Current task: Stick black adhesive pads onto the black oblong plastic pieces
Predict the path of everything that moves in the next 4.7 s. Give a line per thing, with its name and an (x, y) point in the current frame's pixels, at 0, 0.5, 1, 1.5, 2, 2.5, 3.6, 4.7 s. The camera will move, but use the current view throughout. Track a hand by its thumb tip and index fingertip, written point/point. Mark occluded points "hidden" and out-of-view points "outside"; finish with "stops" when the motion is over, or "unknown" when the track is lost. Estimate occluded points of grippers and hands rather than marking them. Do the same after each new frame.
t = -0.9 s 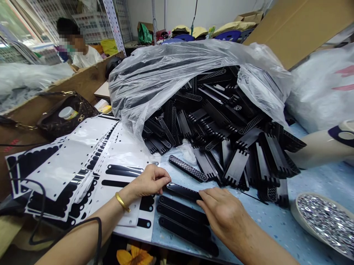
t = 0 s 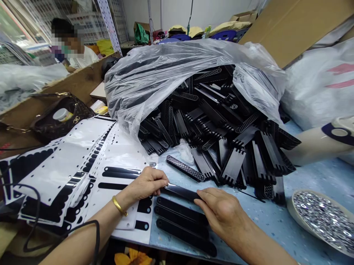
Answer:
black oblong adhesive pad: (181, 193) (182, 193) (183, 193) (184, 194) (188, 197) (182, 196) (197, 205) (192, 200)
left hand: (169, 183)/(168, 188) (172, 184)/(169, 190) (172, 183)/(169, 190) (171, 183)/(168, 190) (171, 184)/(169, 190) (170, 184)/(168, 190) (193, 193)/(188, 192) (192, 203)/(185, 200)
right hand: (200, 196)/(193, 196) (199, 197)/(193, 198) (200, 200)/(192, 195) (200, 201)/(194, 198) (221, 197)/(214, 195) (199, 193)/(208, 210) (215, 200)/(207, 199) (209, 201)/(203, 205)

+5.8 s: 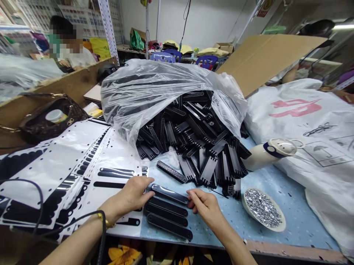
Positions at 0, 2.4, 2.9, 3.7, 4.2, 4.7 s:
white backing sheet with black pads: (113, 180) (102, 230) (94, 234) (87, 260) (96, 258) outside
black oblong adhesive pad: hidden (95, 214) (95, 214) (95, 213) (108, 213) (106, 215)
left hand: (151, 192)/(155, 183) (79, 257)/(82, 239) (70, 225)/(79, 221) (93, 214)/(105, 213) (104, 214)/(113, 215) (105, 215)/(111, 210)
right hand: (188, 190)/(187, 201) (112, 233)/(111, 227) unknown

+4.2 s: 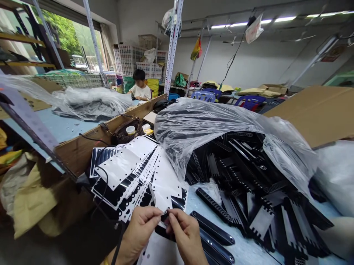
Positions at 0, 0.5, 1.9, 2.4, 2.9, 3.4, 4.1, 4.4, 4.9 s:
white backing sheet with black pads: (161, 249) (156, 257) (159, 178) stops
black oblong adhesive pad: (165, 217) (163, 218) hidden hidden hidden (222, 235) (229, 213) (229, 214) (239, 253)
left hand: (163, 216)/(167, 221) (163, 218)/(166, 216) (160, 179)/(161, 177) unknown
right hand: (167, 211)/(163, 217) (168, 219)/(163, 219) unknown

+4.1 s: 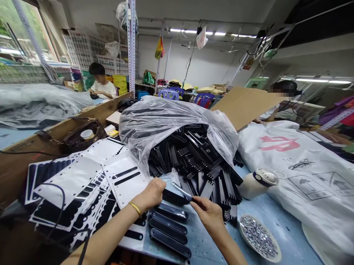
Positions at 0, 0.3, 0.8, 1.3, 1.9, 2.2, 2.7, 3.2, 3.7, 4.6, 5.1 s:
black oblong adhesive pad: (183, 192) (184, 193) (189, 221) (188, 208) (172, 200) stops
left hand: (159, 193)/(164, 194) (157, 196)/(159, 193) (168, 231)/(162, 216) (168, 235)/(167, 210) (158, 198)/(161, 194) stops
right hand: (190, 199)/(189, 199) (188, 198)/(187, 197) (188, 222)/(188, 227) (191, 215)/(191, 214) (180, 202)/(177, 202) (180, 203)/(177, 202) (180, 202)/(177, 203) (180, 203)/(176, 204) (183, 201)/(180, 201) (181, 201)/(177, 202) (180, 202)/(177, 204)

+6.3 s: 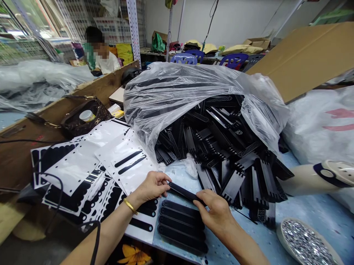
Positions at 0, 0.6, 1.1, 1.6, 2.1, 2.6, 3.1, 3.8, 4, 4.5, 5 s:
black oblong adhesive pad: (185, 193) (185, 194) (185, 194) (184, 195) (185, 195) (185, 195) (186, 195) (184, 194) (186, 197) (189, 202) (181, 199)
left hand: (171, 188)/(172, 183) (173, 183)/(171, 184) (173, 179)/(170, 184) (174, 182)/(171, 185) (173, 182)/(170, 186) (173, 182)/(170, 187) (174, 183)/(170, 187) (175, 185)/(172, 187) (174, 187)/(171, 189) (192, 197)/(181, 193) outside/(172, 248)
right hand: (198, 198)/(193, 200) (197, 199)/(193, 200) (198, 200)/(193, 201) (197, 201)/(192, 201) (197, 201)/(192, 199) (198, 203)/(193, 198) (200, 202)/(196, 195) (197, 197)/(200, 207) (203, 196)/(202, 212) (201, 201)/(198, 210) (186, 209)/(188, 197)

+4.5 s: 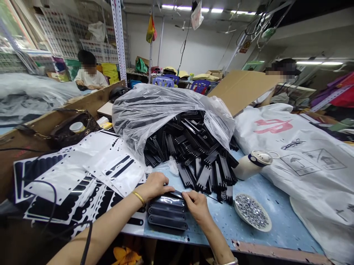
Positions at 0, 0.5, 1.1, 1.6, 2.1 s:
black oblong adhesive pad: (173, 194) (167, 193) (164, 198) hidden hidden
bunch of black oblong plastic pieces: (168, 211) (169, 210) (163, 212) (168, 196) (166, 198)
left hand: (175, 189)/(167, 189) (165, 244)/(161, 227) (155, 222)/(165, 242) (168, 194)/(161, 207) (161, 200)/(158, 201)
right hand: (182, 190)/(181, 201) (171, 199)/(172, 191) (160, 210)/(168, 197) (165, 188)/(176, 192) (167, 197)/(173, 196)

